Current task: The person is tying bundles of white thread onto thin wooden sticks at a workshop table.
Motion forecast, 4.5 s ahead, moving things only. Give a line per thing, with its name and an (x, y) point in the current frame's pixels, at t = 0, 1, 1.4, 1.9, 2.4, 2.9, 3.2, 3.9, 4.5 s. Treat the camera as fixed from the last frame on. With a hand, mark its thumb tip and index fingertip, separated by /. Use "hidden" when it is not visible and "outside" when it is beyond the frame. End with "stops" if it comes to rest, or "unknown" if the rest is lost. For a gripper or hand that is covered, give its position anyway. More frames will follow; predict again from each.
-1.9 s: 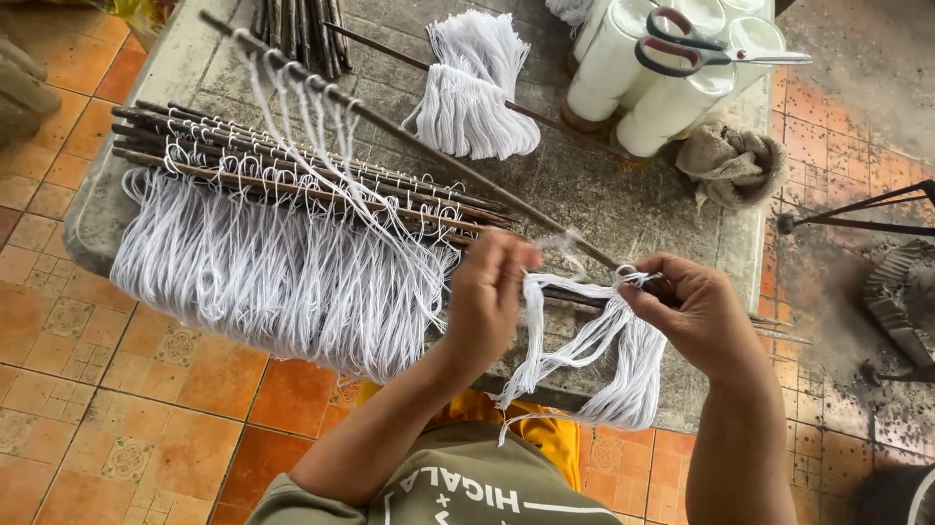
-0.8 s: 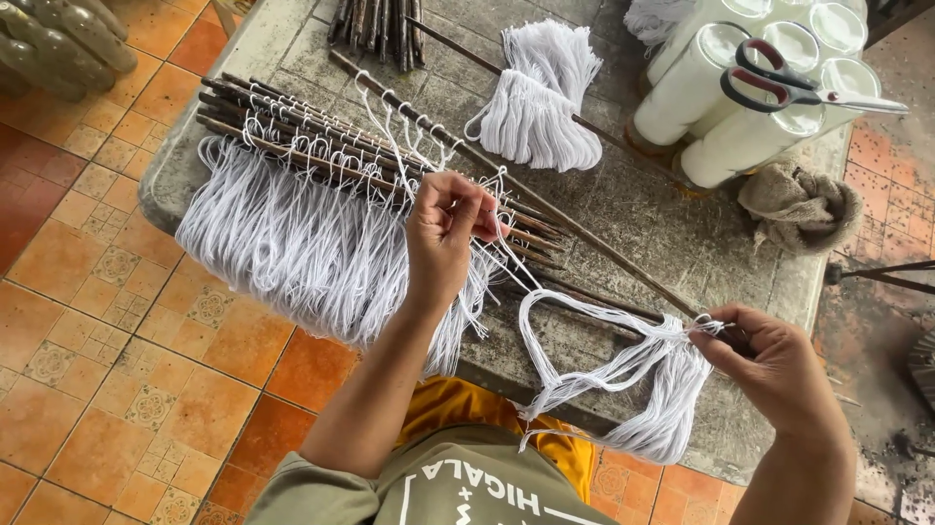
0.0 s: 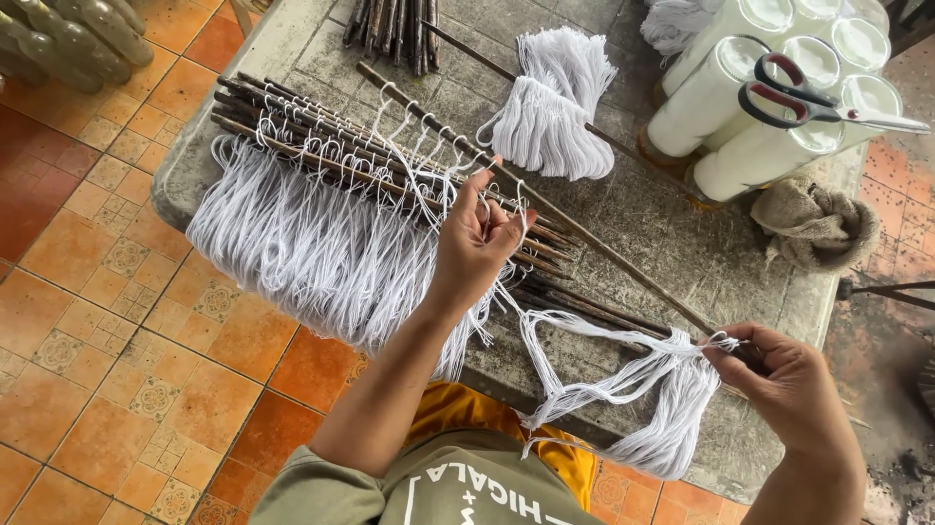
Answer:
wooden stick with white thread loops: (548, 209) (560, 173) (538, 169) (540, 184) (504, 165) (537, 178) (542, 179) (540, 186) (522, 167)
left hand: (525, 222)/(497, 173) (551, 248)/(553, 247) (667, 323)/(673, 324) (496, 202)/(509, 199) (665, 332)/(668, 329) (513, 216)/(533, 205) (522, 220)/(528, 204) (537, 239)/(548, 222) (634, 323)/(644, 304)
right hand: (710, 360)/(710, 341) (723, 358)/(717, 344) (706, 345)/(704, 332) (709, 352)/(708, 340) (687, 345)/(683, 324) (695, 348)/(690, 335) (701, 348)/(701, 334) (700, 347)/(702, 334) (692, 342)/(689, 326)

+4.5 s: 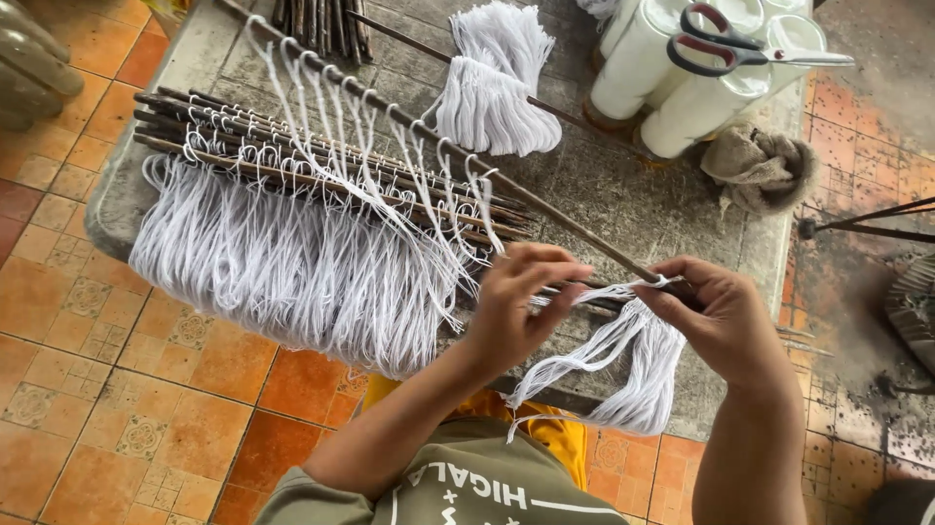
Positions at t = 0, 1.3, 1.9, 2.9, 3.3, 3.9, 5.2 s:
wooden stick with white thread loops: (453, 149) (477, 160) (468, 171) (472, 182) (461, 165) (459, 151) (860, 66)
left hand: (579, 290)/(585, 270) (502, 238)/(495, 235) (527, 255)/(518, 209) (510, 263)/(509, 257) (502, 260)/(491, 235) (577, 285)/(588, 276) (510, 394)/(493, 396)
right hand: (640, 301)/(637, 285) (653, 296)/(648, 286) (649, 298)/(646, 287) (648, 301)/(656, 293) (652, 306)/(654, 294) (647, 303)/(646, 289) outside

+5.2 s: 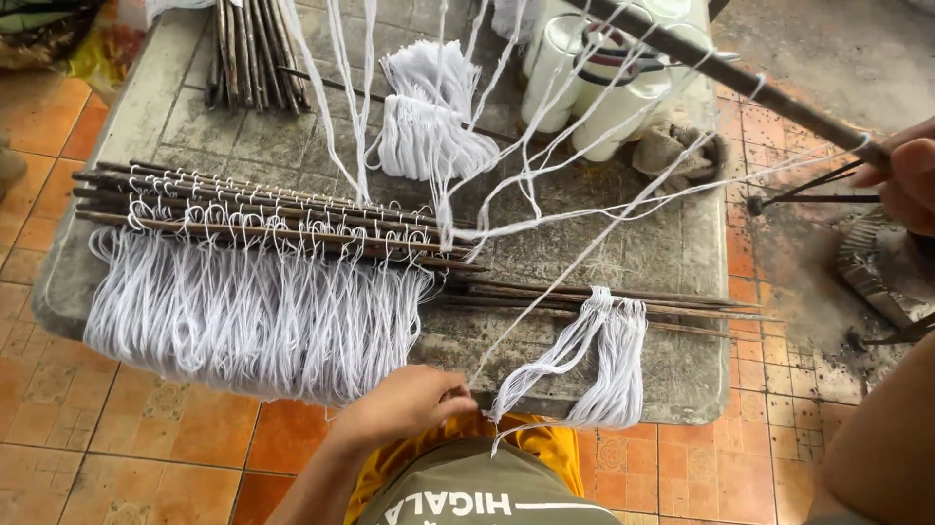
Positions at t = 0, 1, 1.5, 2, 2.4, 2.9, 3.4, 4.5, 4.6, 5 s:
wooden stick with white thread loops: (716, 69) (397, 183) (407, 190) (417, 196) (422, 199) (428, 204) (435, 205) (326, 423) (298, 479) (260, 269)
left hand: (475, 409)/(461, 414) (515, 272)/(488, 217) (470, 261)/(424, 208) (427, 256)/(376, 210) (403, 252)/(354, 207) (422, 266)/(389, 219) (349, 243)/(272, 201) unknown
right hand: (910, 158)/(856, 188) (642, 226)/(613, 252) (642, 232)/(612, 257) (647, 238)/(617, 262) (646, 243)/(616, 266) stops

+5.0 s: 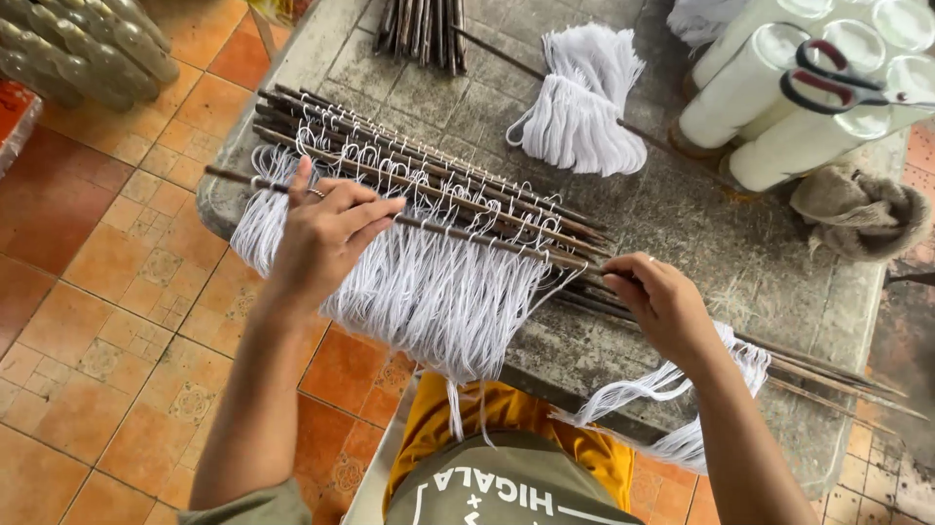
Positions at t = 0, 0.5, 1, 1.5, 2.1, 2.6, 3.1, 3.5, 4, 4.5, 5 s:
wooden stick with white thread loops: (421, 225) (403, 239) (404, 176) (462, 189) (465, 200) (464, 201) (462, 205) (458, 209) (388, 314) (413, 207) (441, 194)
left hand: (393, 214)/(398, 204) (533, 291)/(520, 289) (418, 434)/(413, 445) (314, 231)/(261, 179) (356, 221)/(316, 160) (394, 240)/(371, 181) (464, 275)/(459, 211) (507, 294)/(516, 235) (350, 305)/(353, 281) (393, 198)/(391, 190) (429, 173)/(431, 172)
right hand: (610, 279)/(605, 268) (607, 297)/(605, 289) (641, 262)/(637, 257) (647, 275)/(640, 267) (650, 280)/(643, 270) (649, 282)/(642, 274) (651, 283)/(644, 275) (650, 285)/(643, 277) (624, 361)/(614, 349) (579, 267)/(575, 257) (592, 233)/(596, 228)

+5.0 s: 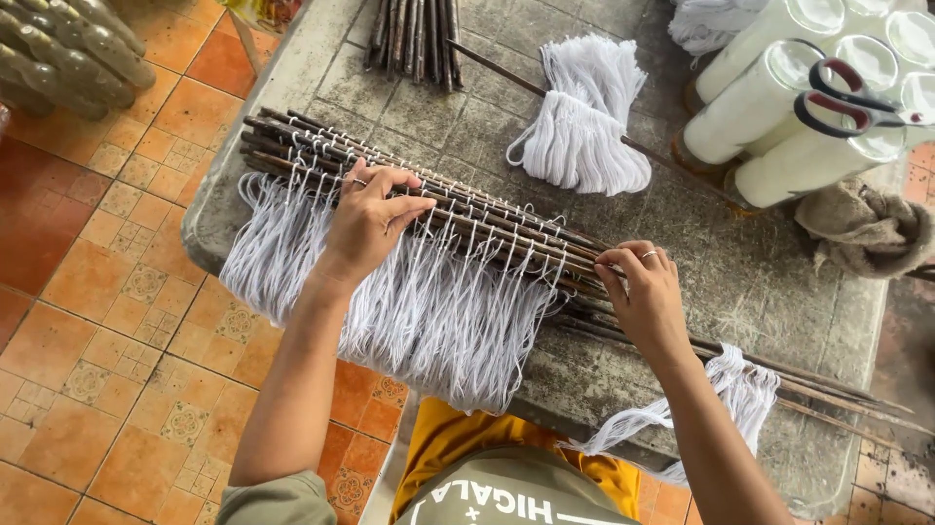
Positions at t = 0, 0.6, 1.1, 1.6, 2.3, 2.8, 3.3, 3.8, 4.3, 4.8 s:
wooden stick with white thread loops: (435, 213) (400, 207) stops
wooden stick with white thread loops: (730, 356) (730, 356) (745, 369) (743, 370) (755, 372) (759, 394) (593, 223) outside (544, 207) (614, 201)
left hand: (427, 208)/(429, 206) (664, 362)/(669, 370) (703, 382)/(703, 354) (703, 379)/(697, 358) (730, 379)/(718, 366) (756, 395)/(778, 389) (711, 380)/(716, 302) (628, 466)/(628, 472) (763, 402)/(772, 378) (760, 386)/(761, 380)
right hand: (600, 269)/(604, 263) (822, 400)/(811, 381) (866, 448)/(873, 428) (848, 439)/(856, 423) (791, 425)/(820, 392) (931, 457)/outside (881, 472)/(855, 403) outside (772, 402)/(767, 365) (775, 382)/(765, 366)

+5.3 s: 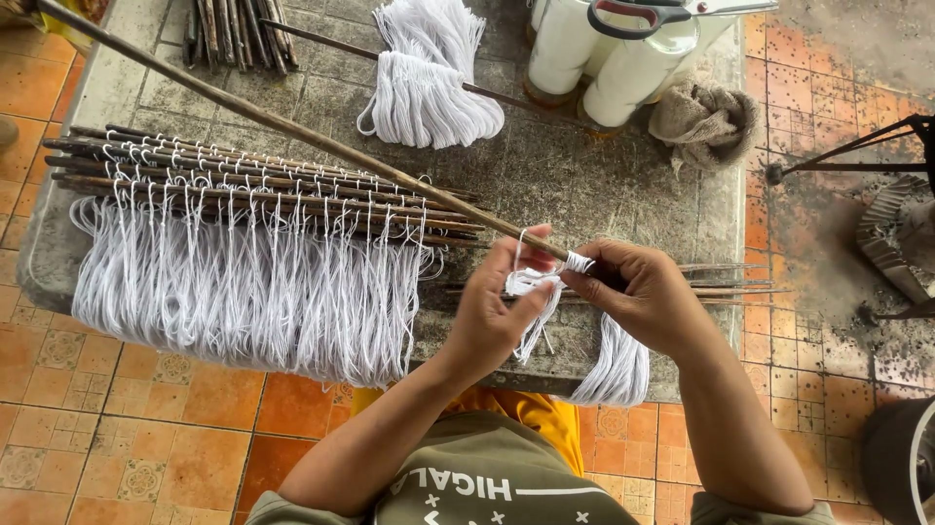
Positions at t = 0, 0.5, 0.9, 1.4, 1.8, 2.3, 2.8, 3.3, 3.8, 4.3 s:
wooden stick with white thread loops: (336, 149) (406, 181) (435, 192) (421, 218) (500, 230) (518, 233) (415, 172) (406, 160) (429, 203) (413, 171)
left hand: (548, 283)/(549, 245) (514, 262)/(534, 265) (494, 263)/(478, 234) (502, 256)/(502, 222) (394, 225)/(390, 176) (332, 201)/(339, 159) (542, 295)/(545, 265) (571, 297)/(569, 290) (347, 201)/(353, 203) (415, 233)/(418, 227)
right hand: (567, 283)/(561, 276) (598, 287)/(591, 282) (618, 295)/(611, 290) (611, 311)/(606, 304) (659, 327)/(651, 319) (678, 330)/(668, 314) (624, 309)/(616, 295) (588, 301)/(584, 278) (608, 313)/(606, 312) (595, 306)/(593, 302)

